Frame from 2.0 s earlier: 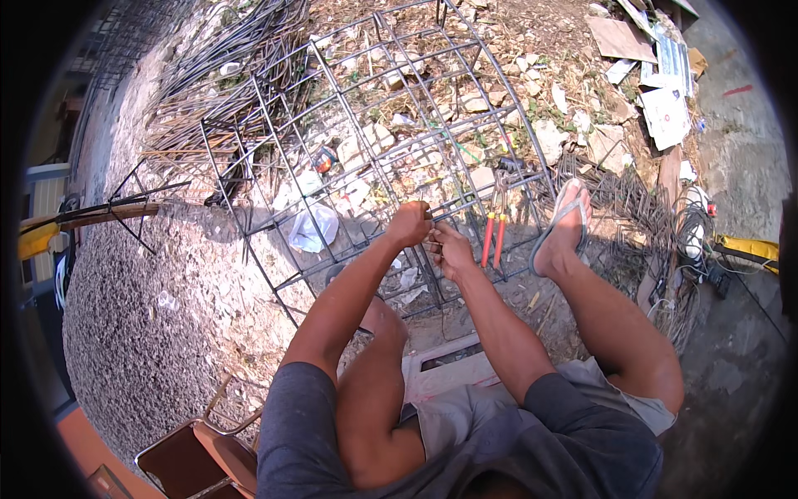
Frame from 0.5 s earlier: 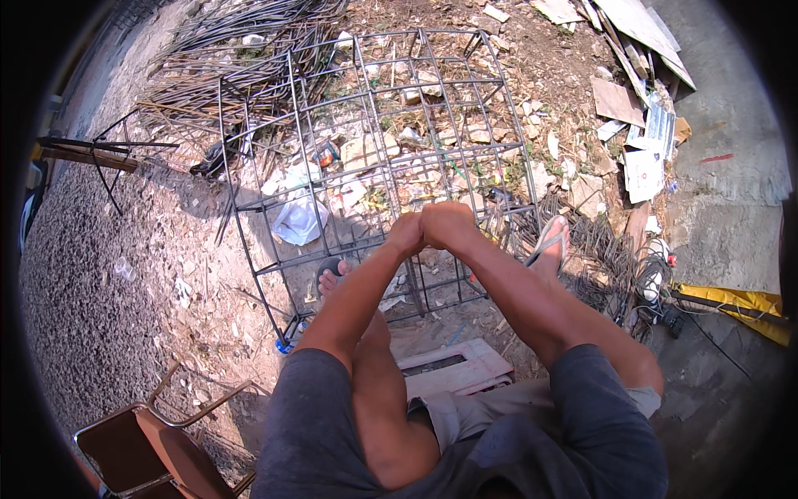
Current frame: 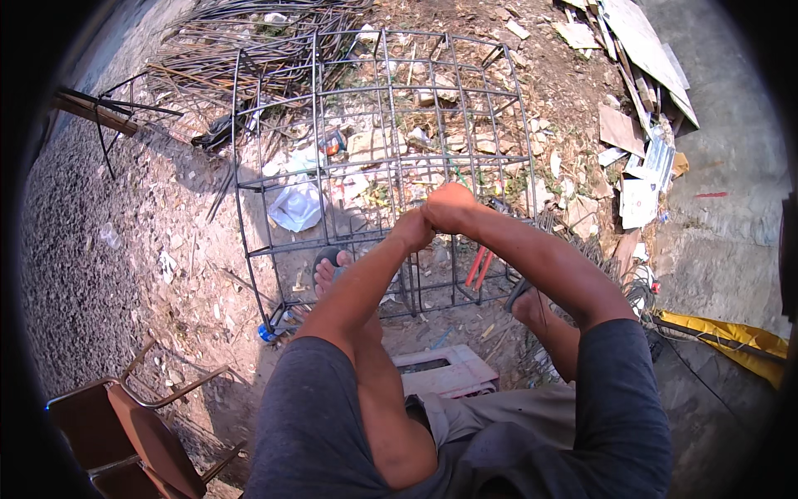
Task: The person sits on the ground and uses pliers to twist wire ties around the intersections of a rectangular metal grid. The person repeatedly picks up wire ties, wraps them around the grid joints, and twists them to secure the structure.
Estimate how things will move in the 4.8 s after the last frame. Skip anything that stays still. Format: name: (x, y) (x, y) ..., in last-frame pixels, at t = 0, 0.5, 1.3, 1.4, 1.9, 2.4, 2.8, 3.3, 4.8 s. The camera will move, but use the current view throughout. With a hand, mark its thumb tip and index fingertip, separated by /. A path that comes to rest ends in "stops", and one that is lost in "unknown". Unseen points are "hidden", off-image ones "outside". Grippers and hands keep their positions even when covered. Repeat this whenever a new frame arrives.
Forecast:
orange-handled pliers: (483, 256) (483, 256) (483, 256) (483, 256) (483, 256) (483, 248) (499, 252) (487, 229) (470, 239)
right hand: (440, 217)/(441, 218) (454, 195)/(456, 199) (439, 222)/(447, 228) (448, 211)/(451, 217) (478, 216)/(487, 205) (470, 260)/(501, 241) (506, 270)/(507, 253) (488, 249)/(483, 225) (474, 243)/(492, 236)

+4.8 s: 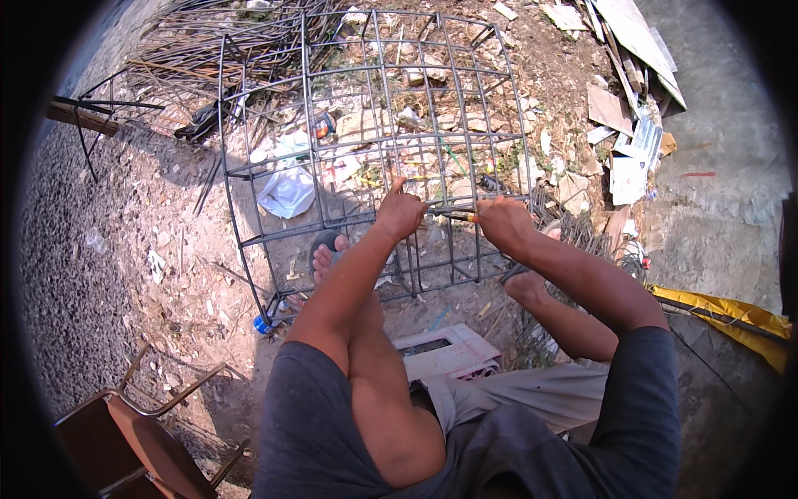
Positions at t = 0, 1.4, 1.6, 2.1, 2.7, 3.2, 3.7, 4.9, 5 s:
orange-handled pliers: (468, 216) (460, 229) (456, 242) (459, 212) (462, 237) (464, 213) (467, 233) stops
left hand: (417, 211)/(415, 218) (417, 212)/(429, 210) stops
right hand: (472, 220)/(489, 213) (468, 248)/(475, 245) (451, 255)/(458, 270) (475, 229)/(477, 210) (459, 247)/(465, 262) (475, 218)/(480, 202) (469, 250)/(481, 261) (467, 257)/(477, 273) (464, 264)/(485, 266)

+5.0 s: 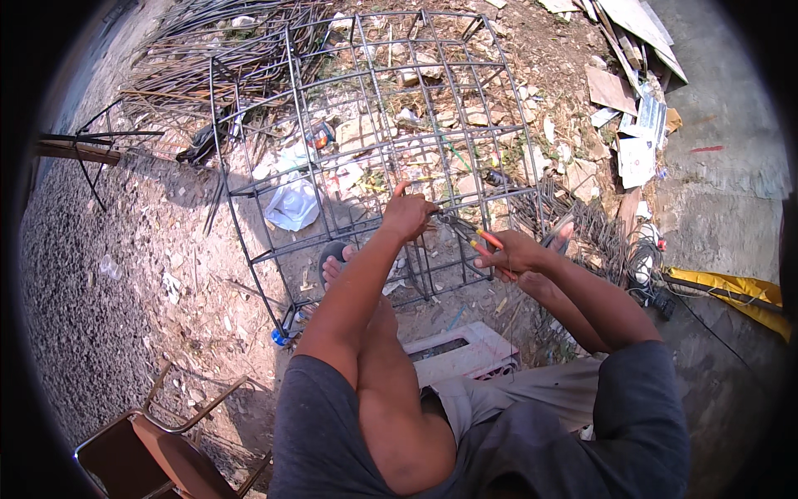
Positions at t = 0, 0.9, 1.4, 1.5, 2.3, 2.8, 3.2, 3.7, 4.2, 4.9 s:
orange-handled pliers: (476, 237) (473, 248) (457, 248) (457, 249) (451, 247) (446, 253) (446, 248) (449, 246) (445, 246) (457, 243)
thin tie wire: hidden hidden hidden hidden (450, 359) (469, 306) (462, 316) (461, 323) (451, 325) (463, 328)
left hand: (425, 216)/(434, 212) (426, 219)/(437, 211) (423, 224)/(435, 207) (423, 223)/(432, 200) (429, 278)/(419, 257) (478, 287)/(479, 290) (480, 287)/(482, 293) (480, 283)/(485, 294) (462, 288)/(467, 301) (481, 308)/(481, 314)
right hand: (476, 264)/(498, 265) (484, 255)/(473, 270) (478, 249)/(445, 261) (474, 245)/(448, 254) (450, 250)/(444, 258) (453, 241)/(438, 255) (446, 240)/(435, 248) (453, 231)/(441, 246) (440, 245)/(433, 260) (455, 266)/(471, 253)

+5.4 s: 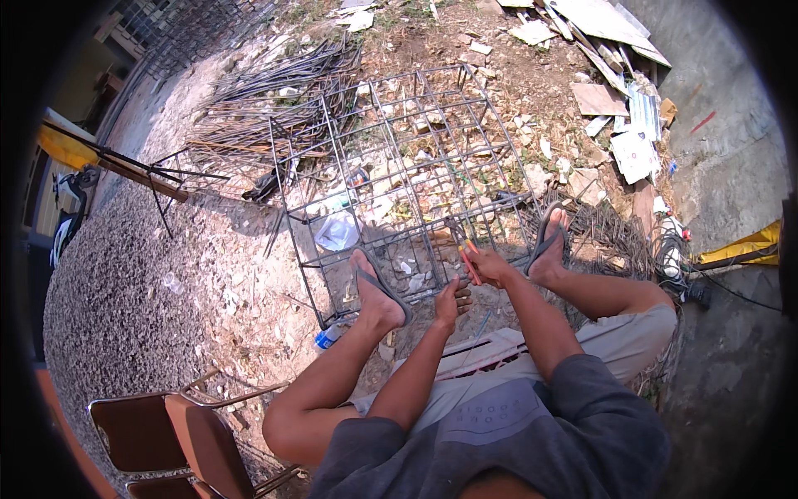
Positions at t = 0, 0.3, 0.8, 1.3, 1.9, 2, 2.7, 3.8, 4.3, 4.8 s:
orange-handled pliers: (465, 248) (467, 270) (470, 237) (470, 247) (470, 236) (470, 235) (466, 247) (434, 257) (434, 275) (440, 256)
thin tie wire: (466, 297) (469, 297) (474, 302) (473, 297) (473, 295) (474, 295) (473, 295) (416, 265) (418, 267) (394, 263)
left hand: (456, 276)/(468, 285) (453, 276)/(460, 285) (462, 285)/(466, 290) (458, 280)/(464, 282) (455, 279)/(463, 286) (455, 278)/(463, 285) (455, 277)/(465, 284) (420, 250)/(426, 246) (414, 250)/(419, 250) (388, 254)/(394, 261)
right hand: (465, 249)/(461, 259) (461, 279)/(460, 279) (471, 254)/(480, 245) (473, 260)/(478, 253) (475, 253)/(479, 246) (474, 252)/(479, 245) (468, 258)/(475, 255) (444, 273)/(440, 254) (444, 291)/(434, 269) (469, 269)/(449, 259)

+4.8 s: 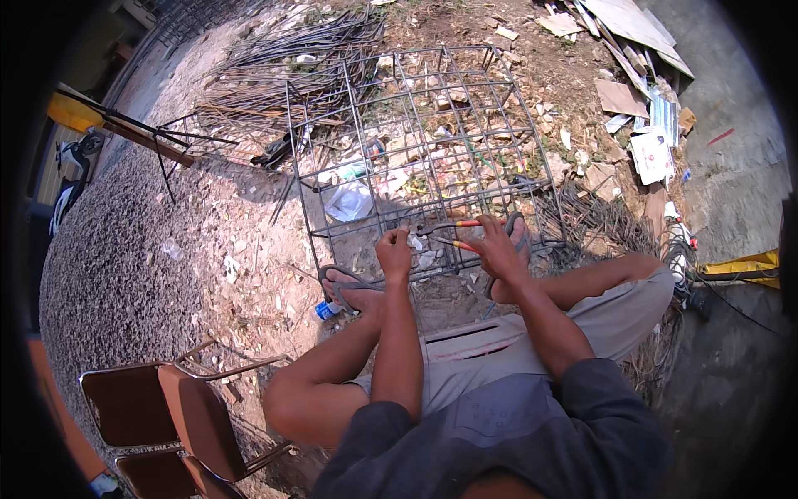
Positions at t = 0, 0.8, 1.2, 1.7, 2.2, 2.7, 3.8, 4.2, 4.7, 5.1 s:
orange-handled pliers: (456, 233) (422, 243) (438, 219) (460, 187) stops
thin tie wire: (408, 237) (377, 251) (403, 268) (388, 275) (395, 274) (407, 234) (455, 223) (432, 213) (380, 232) (402, 258)
left hand: (403, 227)/(408, 235) (371, 240)/(376, 240) (399, 252)/(406, 255) (378, 252)/(385, 251) (386, 254)/(394, 256) (393, 238)/(400, 238) (451, 232)/(464, 237) (426, 213)/(432, 213) (364, 212)/(371, 214) (389, 252)/(396, 254)
right hand: (484, 249)/(465, 237) (449, 254)/(431, 248) (446, 244)/(435, 226) (476, 198)/(467, 184) (467, 205)/(472, 184) (430, 233)/(426, 222) (467, 193)/(466, 192) (434, 208)/(432, 202) (416, 241)/(427, 235) (411, 241)/(417, 242)

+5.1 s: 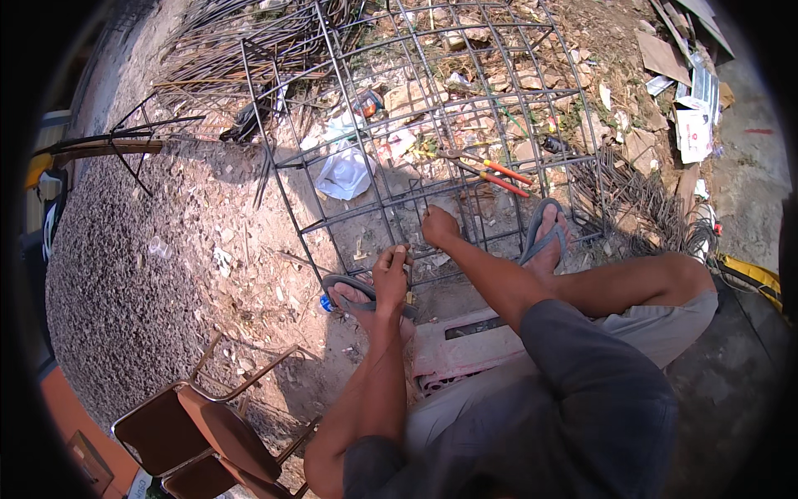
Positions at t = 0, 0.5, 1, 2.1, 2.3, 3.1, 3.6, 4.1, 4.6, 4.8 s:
thin tie wire: (415, 243) (437, 248) (441, 241) (440, 250) (442, 253) (441, 233) stops
left hand: (400, 247)/(408, 247) (434, 255)/(436, 251) (434, 257)/(430, 250) (436, 258)/(434, 253) (436, 259)/(440, 255) (433, 247)/(434, 242) stops
right hand: (423, 217)/(430, 215) (446, 236)/(440, 240) (457, 228)/(465, 223) (458, 231)/(446, 218) (456, 223)/(443, 211) (454, 208)/(461, 197) stops

